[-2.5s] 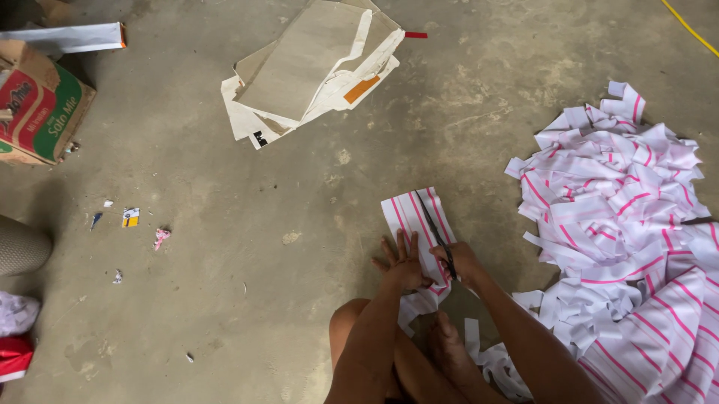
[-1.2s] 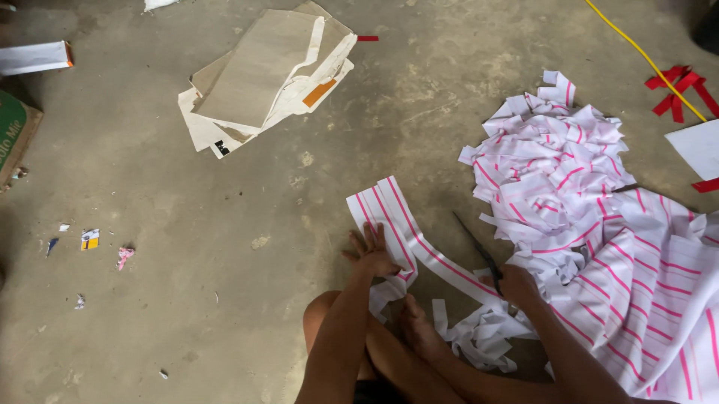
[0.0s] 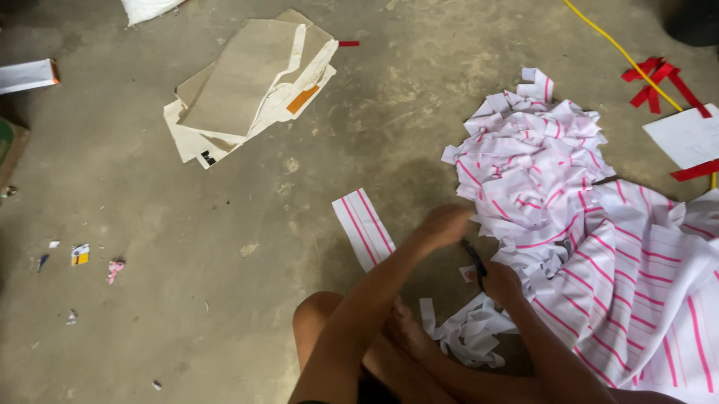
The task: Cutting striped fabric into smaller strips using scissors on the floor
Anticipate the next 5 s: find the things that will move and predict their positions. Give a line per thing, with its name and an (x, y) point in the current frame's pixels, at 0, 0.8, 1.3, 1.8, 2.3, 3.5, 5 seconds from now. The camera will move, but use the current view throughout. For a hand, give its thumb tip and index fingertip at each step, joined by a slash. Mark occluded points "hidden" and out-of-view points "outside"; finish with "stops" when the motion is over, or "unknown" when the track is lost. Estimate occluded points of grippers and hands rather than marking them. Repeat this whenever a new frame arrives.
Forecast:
black scissors: (475, 259) (426, 233) (417, 242) (405, 235) (446, 216) (458, 282) (456, 311)
small pink-striped fabric piece: (365, 230) (385, 231) (384, 227) (385, 224) (391, 232) (399, 240) (394, 237)
left hand: (465, 225)/(471, 215) (394, 242)/(395, 233) (400, 255)/(374, 217) (399, 257)/(378, 213) (399, 259)/(376, 213) (413, 280)/(417, 277) (410, 273)/(380, 226)
right hand: (475, 269)/(483, 278) (439, 266)/(436, 266) (424, 265)/(424, 274) (426, 262)/(427, 271) (462, 248)/(463, 249) (452, 302)/(464, 317) (451, 326)/(472, 339)

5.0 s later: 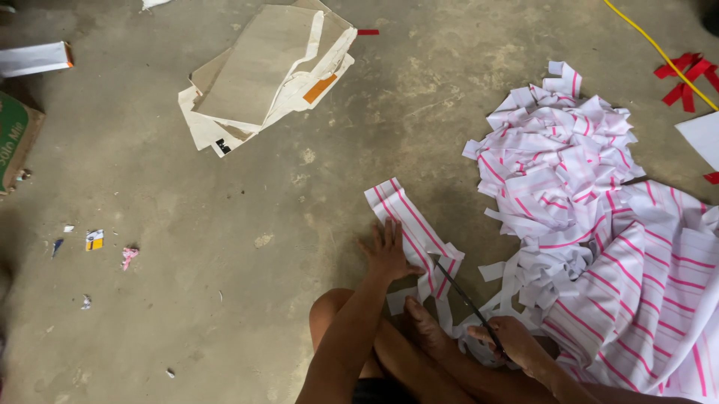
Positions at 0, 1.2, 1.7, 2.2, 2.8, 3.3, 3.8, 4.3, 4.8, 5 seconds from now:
black scissors: (474, 311) (452, 292) (440, 274) (432, 258) (474, 270) (455, 289) (449, 291) (433, 273) (428, 263) (428, 262)
left hand: (427, 271)/(397, 222) (425, 271)/(391, 222) (426, 272)/(393, 222) (423, 273)/(394, 221) (429, 255)/(432, 249) (410, 256)/(403, 251) (409, 261)/(415, 257) (408, 262)/(410, 264) (411, 259)/(409, 264) (413, 258)/(410, 259)
right hand: (468, 326)/(491, 340) (443, 306)/(463, 319) (437, 292)/(451, 301) (429, 272)/(437, 283) (464, 291)/(475, 304) (450, 307)/(462, 319) (443, 305)/(455, 316) (426, 285)/(438, 296) (422, 275)/(435, 288) (422, 277)/(436, 290)

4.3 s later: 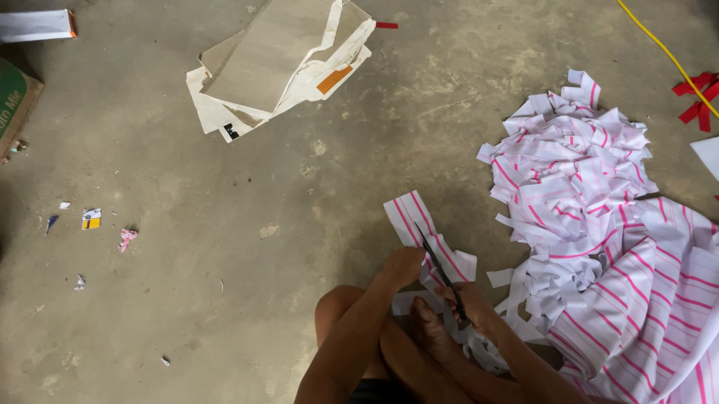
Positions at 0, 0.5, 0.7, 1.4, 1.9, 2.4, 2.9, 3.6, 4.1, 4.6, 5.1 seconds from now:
black scissors: (444, 277) (438, 266) (437, 265) (432, 254) (426, 244) (422, 236) (475, 246) (495, 253) (492, 254) (497, 261) (482, 253)
small pink-striped fabric piece: (426, 239) (426, 239) (426, 239) (426, 238) (424, 239) (425, 237) (432, 246) (432, 251) (446, 244) (583, 156) (583, 156)
left hand: (416, 264)/(417, 266) (419, 261)/(416, 266) (421, 260)/(417, 261) (401, 247)/(391, 208) (401, 248)/(391, 208) (400, 247)/(392, 208) (417, 253)/(426, 215) (427, 277)/(440, 242) (481, 213)/(480, 210) (520, 229)/(523, 212) (431, 302)/(435, 244)
right hand: (435, 288)/(447, 300) (431, 279)/(443, 292) (432, 281)/(444, 294) (424, 267)/(434, 281) (418, 258)/(429, 267) (414, 249)/(426, 258) (476, 265)/(479, 275) (497, 286)/(502, 292) (492, 284)/(497, 289) (495, 282)/(500, 288) (488, 281)/(489, 288)

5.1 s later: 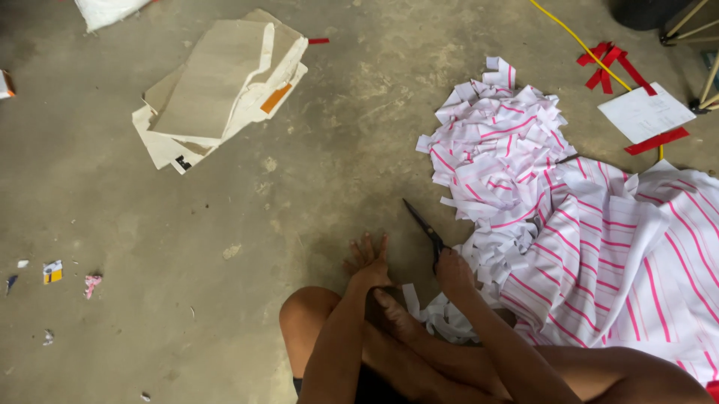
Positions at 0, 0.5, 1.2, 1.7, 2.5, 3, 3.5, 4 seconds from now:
black scissors: (431, 236) (426, 243) (425, 267) stops
large pink-striped fabric panel: (555, 267) (555, 267) (552, 268) (549, 264) (550, 259) (549, 259) (541, 267) (576, 231)
right hand: (444, 261)/(446, 267) (434, 269)/(441, 269) (532, 257)/(539, 262) (524, 233)/(522, 245) (529, 254)/(533, 263) (529, 250)/(533, 254) (558, 218)/(557, 236) (679, 154)/(668, 149)

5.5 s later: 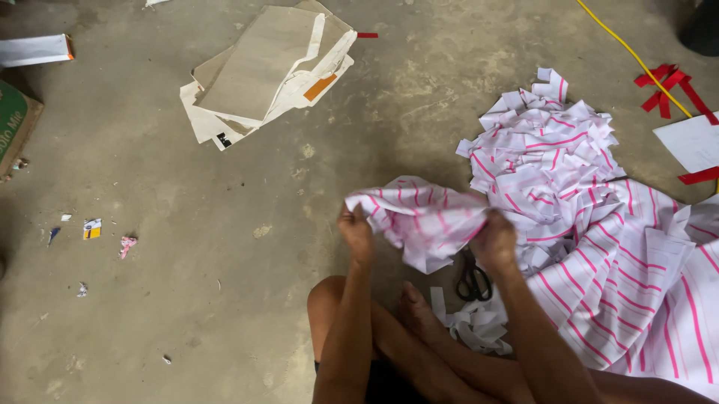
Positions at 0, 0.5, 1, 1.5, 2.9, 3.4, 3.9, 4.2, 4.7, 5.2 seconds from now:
black scissors: (470, 269) (470, 269) (470, 269) (470, 269) (470, 269) (470, 269) (470, 269) (456, 232) (468, 255) (471, 260)
large pink-striped fabric panel: (421, 219) (401, 226) (391, 227) (418, 222) (442, 211) (395, 200) (365, 164) (355, 192) stops
left hand: (360, 201)/(366, 202) (480, 260)/(446, 230) (431, 212)/(433, 217) (395, 240)/(397, 213) (341, 211)/(349, 178) (338, 172)/(344, 154) (319, 216)/(321, 200) (356, 239)/(353, 234) (419, 251)/(416, 249) (422, 237)/(418, 214)
right hand: (473, 227)/(480, 223) (483, 184)/(479, 189) (445, 227)/(461, 187) (521, 211)/(515, 201) (550, 214)/(543, 175) (459, 156)/(451, 142) (453, 196)/(447, 191) (456, 247)/(457, 244) (472, 281)/(480, 270) (465, 288)/(473, 287)

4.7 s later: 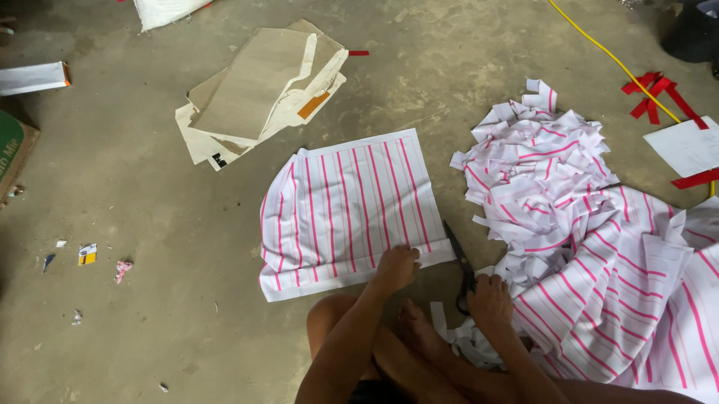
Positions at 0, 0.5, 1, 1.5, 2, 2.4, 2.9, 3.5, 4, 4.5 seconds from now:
black scissors: (465, 269) (469, 275) (477, 284) (479, 285) (482, 297) (492, 323) (488, 318) (483, 310) (478, 305) (473, 296)
left hand: (417, 264)/(414, 262) (420, 250)/(415, 226) (384, 209)/(383, 189) (403, 206)/(403, 203) (406, 229)/(409, 227) (417, 268)/(421, 266) (437, 256)/(438, 259) (427, 271)/(437, 261) stops
right hand: (472, 293)/(480, 281) (465, 300)/(474, 299) (471, 319)/(466, 316) (470, 323)/(469, 318) (461, 319)/(468, 329) (468, 327)/(478, 353) (465, 321)/(476, 348) (458, 316)/(470, 331) (458, 314)/(470, 329) (456, 311)/(466, 321)

